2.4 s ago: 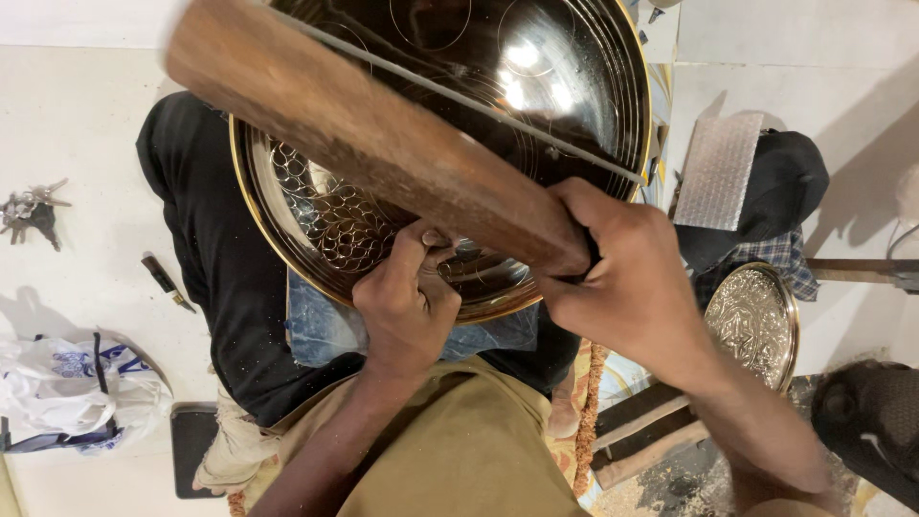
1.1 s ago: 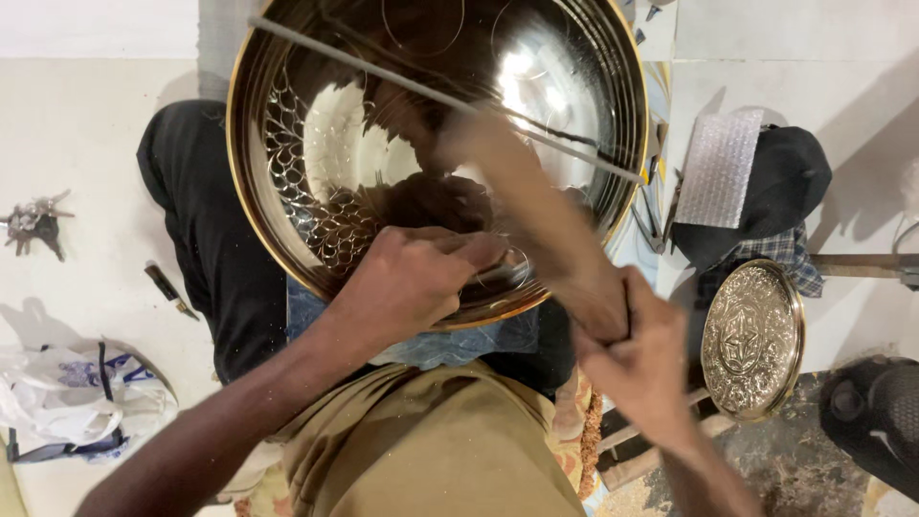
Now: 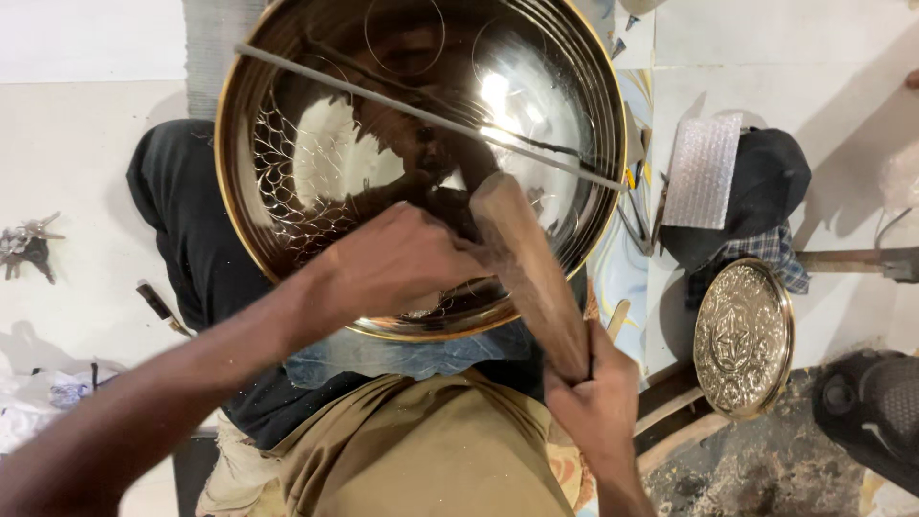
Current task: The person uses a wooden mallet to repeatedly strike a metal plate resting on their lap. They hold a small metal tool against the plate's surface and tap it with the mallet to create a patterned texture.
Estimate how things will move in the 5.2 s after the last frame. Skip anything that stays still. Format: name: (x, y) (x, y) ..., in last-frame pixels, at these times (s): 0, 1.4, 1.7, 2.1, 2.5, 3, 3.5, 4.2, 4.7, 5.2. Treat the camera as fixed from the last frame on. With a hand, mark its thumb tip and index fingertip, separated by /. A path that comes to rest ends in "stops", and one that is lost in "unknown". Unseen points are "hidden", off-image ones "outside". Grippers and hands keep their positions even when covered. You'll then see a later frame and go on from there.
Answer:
wooden mallet: (534, 280) (407, 189) (402, 157) (398, 203) (537, 151) (551, 236) (513, 134) (409, 189) (410, 215) (460, 203)
small metal chisel: (474, 260) hidden (433, 219) (456, 218) (477, 216) (490, 230) (461, 214) (437, 234) (425, 231) (411, 228)
left hand: (442, 266)/(491, 262) (423, 254)/(422, 211) (428, 245)/(432, 208) (435, 250)/(437, 212) (435, 241)/(476, 206) (445, 236)/(511, 227) (435, 242)/(456, 213) (437, 271)/(427, 216) (430, 257)/(435, 215) (433, 254)/(450, 225)
right hand: (549, 362)/(565, 339) (548, 259)/(543, 208) (532, 250)/(524, 196) (543, 257)/(531, 205) (550, 260)/(560, 226) (569, 314)/(585, 288) (554, 248)/(559, 197) (550, 267)/(547, 216) (556, 260)/(548, 213) (567, 282)/(566, 236)

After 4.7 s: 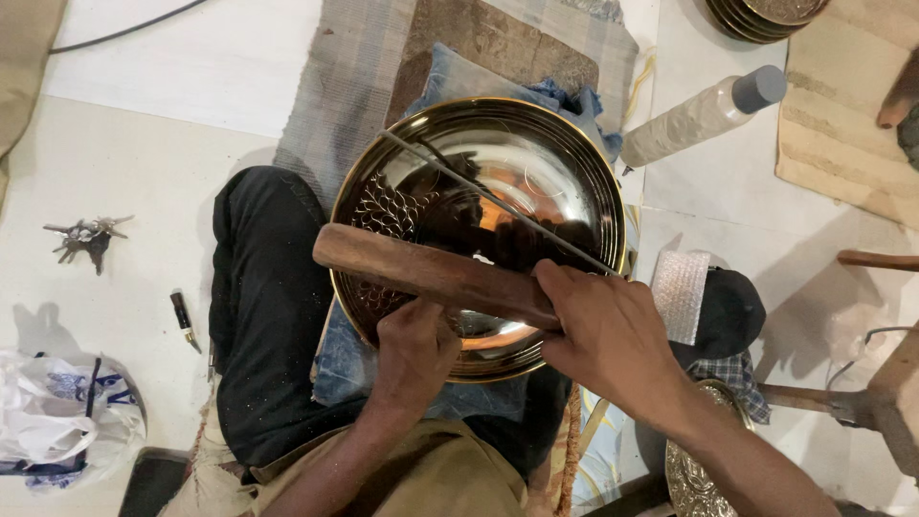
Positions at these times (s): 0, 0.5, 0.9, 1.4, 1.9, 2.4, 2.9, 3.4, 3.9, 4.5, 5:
wooden mallet: (438, 276) (479, 276) (544, 256) (603, 403) (561, 452) (542, 419) (558, 473) hidden hidden (651, 343) (484, 279)
small metal chisel: (444, 294) (435, 288) (427, 282) (500, 337) (496, 374) (493, 376) (516, 344) (462, 312) (465, 308) (456, 315) (456, 320)
left hand: (440, 319)/(453, 283) (444, 317)/(466, 293) (423, 280)/(436, 257) (468, 329)/(513, 342) (494, 357)/(506, 371) (480, 338)/(478, 348) (511, 335)/(526, 346) (467, 328)/(479, 301) (478, 329)/(475, 297) (448, 330)/(466, 303) (437, 341)/(460, 310)
right hand: (554, 336)/(552, 295) (559, 359)/(563, 318) (540, 349)/(551, 324) (546, 414)/(562, 419) (563, 390)/(582, 396) (548, 355)/(572, 366) (554, 389)/(561, 397) outside unknown

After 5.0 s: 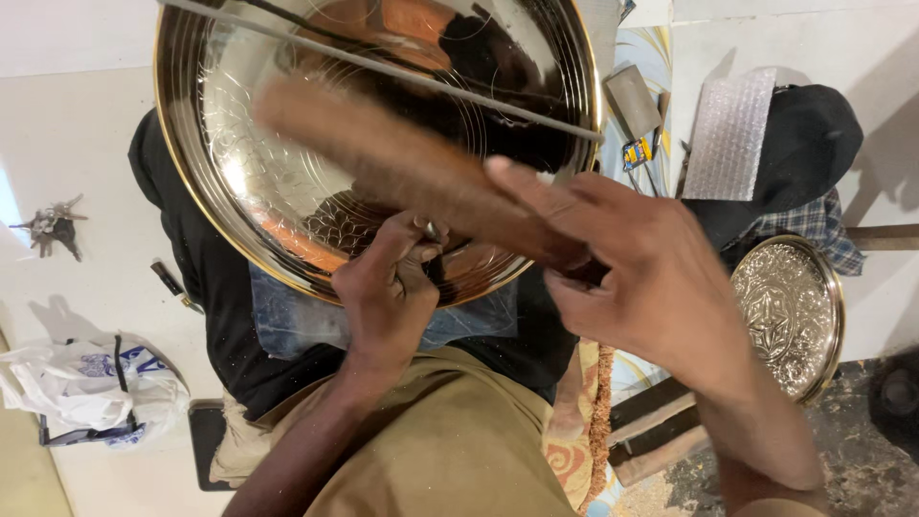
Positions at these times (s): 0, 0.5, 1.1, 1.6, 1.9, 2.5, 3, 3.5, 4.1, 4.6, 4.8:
wooden mallet: (428, 180) (436, 216) (425, 178) (440, 204) (458, 142) (476, 184) (513, 200) (641, 280) (752, 264) (692, 279) (687, 313)
small metal chisel: (429, 233) (424, 260) (437, 240) (435, 257) (452, 247) (462, 254) (479, 260) (511, 191) (557, 226) (534, 254) (539, 260)
left hand: (415, 261)/(429, 220) (408, 250)/(426, 240) (409, 254)/(430, 238) (410, 263)/(436, 240) (416, 266)/(451, 233) (426, 287)/(461, 249) (437, 284)/(470, 256) (479, 209)/(535, 173) (515, 205)/(546, 216) (534, 244)/(572, 267) (511, 261)/(531, 254)
right hand: (559, 267)/(510, 169) (559, 267)/(476, 159) (570, 265)/(507, 174) (560, 277)/(504, 168) (561, 285)/(510, 167) (577, 296)/(543, 190) (577, 307)/(569, 219) (559, 336)/(569, 310) (568, 332)/(592, 323) (551, 305)/(573, 304) (544, 303)/(565, 305)

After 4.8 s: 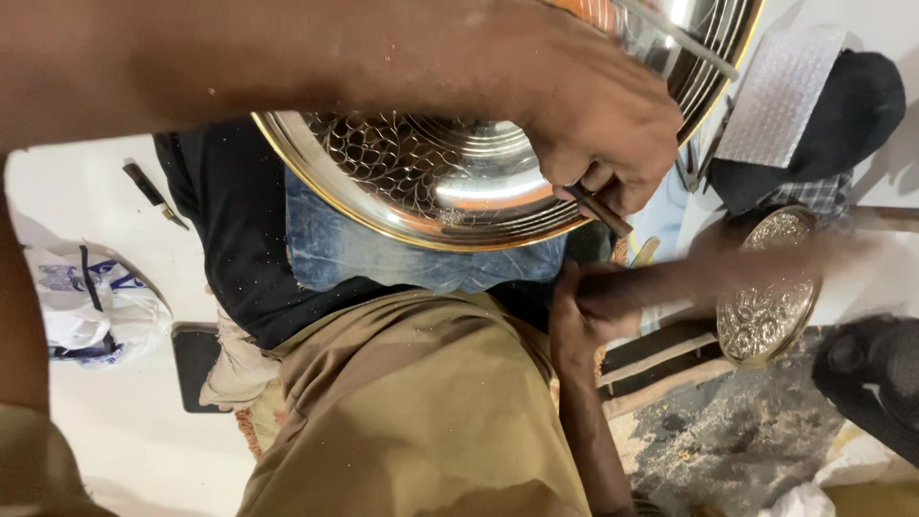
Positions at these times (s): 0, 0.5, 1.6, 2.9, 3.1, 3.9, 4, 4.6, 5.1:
wooden mallet: (718, 276) (667, 225) (640, 85) (622, 174) (610, 173) (597, 257) (587, 282) (615, 223) (553, 81)
small metal chisel: (600, 210) (591, 206) (552, 128) (569, 172) (560, 181) (550, 216) (552, 220) (548, 191) (524, 150)
left hand: (569, 207)/(591, 201) (608, 209)/(652, 246) (491, 150)/(548, 118) (501, 161)/(598, 157) (489, 162)/(592, 166) (522, 189)/(582, 227) (529, 198)/(593, 236) (487, 141)/(556, 154) (479, 164)/(522, 129)
right hand: (569, 252)/(592, 256) (567, 252)/(584, 257) (667, 228)/(688, 188) (590, 272)/(614, 266) (578, 267)/(603, 261) (553, 264)/(576, 263) (552, 266)/(570, 269) (575, 277)/(596, 262) (623, 254)/(653, 216)

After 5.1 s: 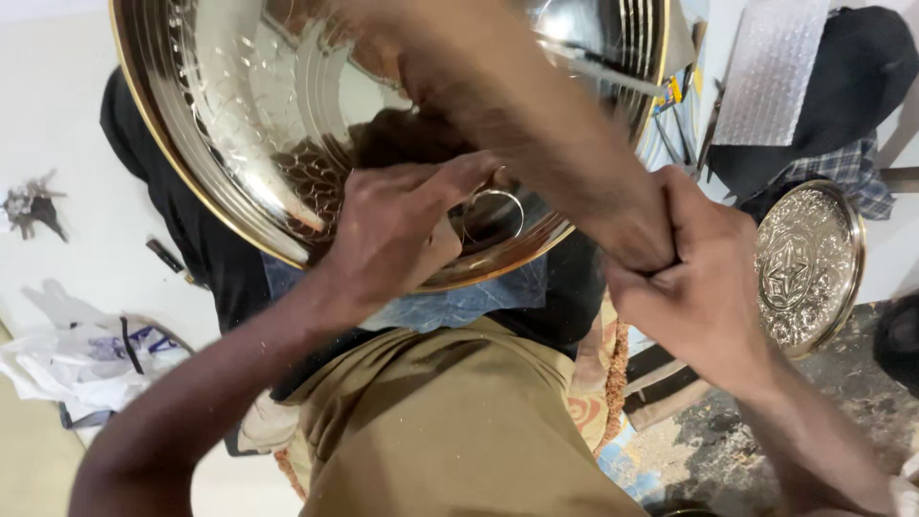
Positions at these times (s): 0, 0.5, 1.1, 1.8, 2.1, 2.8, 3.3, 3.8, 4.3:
wooden mallet: (510, 108) (555, 133) (724, 163) (569, 200) (607, 291) (579, 232) (491, 147) (436, 136) (469, 147)
small metal chisel: (491, 178) (444, 167) (522, 191) (510, 224) (521, 248) (518, 231) (470, 198) hidden hidden
left hand: (452, 197)/(485, 160) (424, 169)/(454, 135) (482, 211)/(527, 169) (459, 212)/(540, 210) (489, 210)/(569, 243) (460, 198)/(536, 198) (421, 223)/(464, 187) (414, 215)/(452, 177) (448, 218)/(491, 179)
right hand: (608, 266)/(632, 224) (552, 279)/(572, 253) (576, 293)/(605, 270) (558, 305)/(585, 289) (550, 321)/(569, 311) (564, 296)/(588, 274) (597, 271)/(620, 244) (576, 276)/(588, 218) (578, 259)/(598, 216)

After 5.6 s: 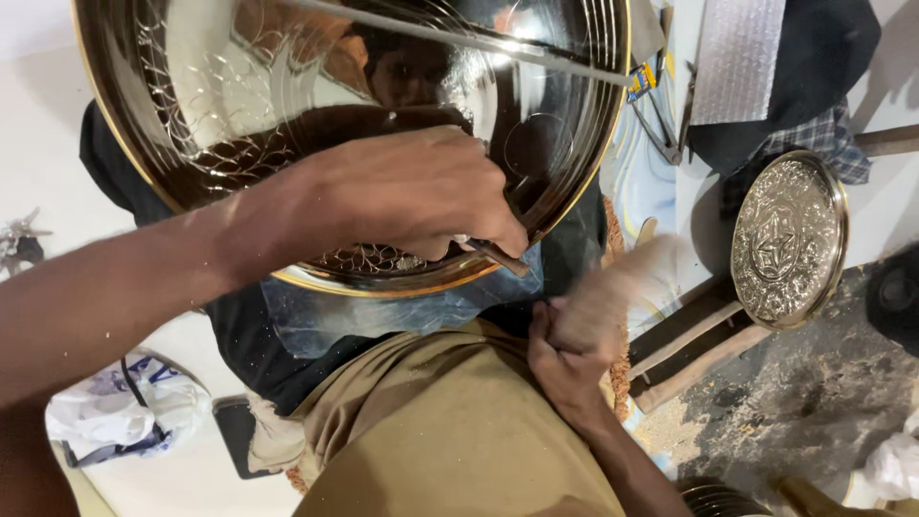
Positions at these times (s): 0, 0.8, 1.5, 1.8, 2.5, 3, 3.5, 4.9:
wooden mallet: (610, 294) (611, 131) (505, 88) (463, 45) (537, 125) (553, 204) (578, 264) (439, 145)
small metal chisel: (498, 257) (470, 202) (464, 194) (472, 183) (483, 196) (503, 225) (513, 217) (442, 212)
left hand: (446, 230)/(471, 230) (425, 233)/(458, 193) (419, 232)/(455, 173) (426, 224)/(456, 188) (439, 220)/(488, 177) (436, 216)/(515, 220) (453, 203)/(509, 216) (426, 242)/(446, 186)
right hand: (545, 313)/(562, 308) (576, 264)/(595, 210) (539, 244)/(558, 207) (564, 233)/(567, 160) (581, 252)/(596, 210) (545, 285)/(570, 270) (531, 293)/(550, 285) (581, 257)/(575, 193)

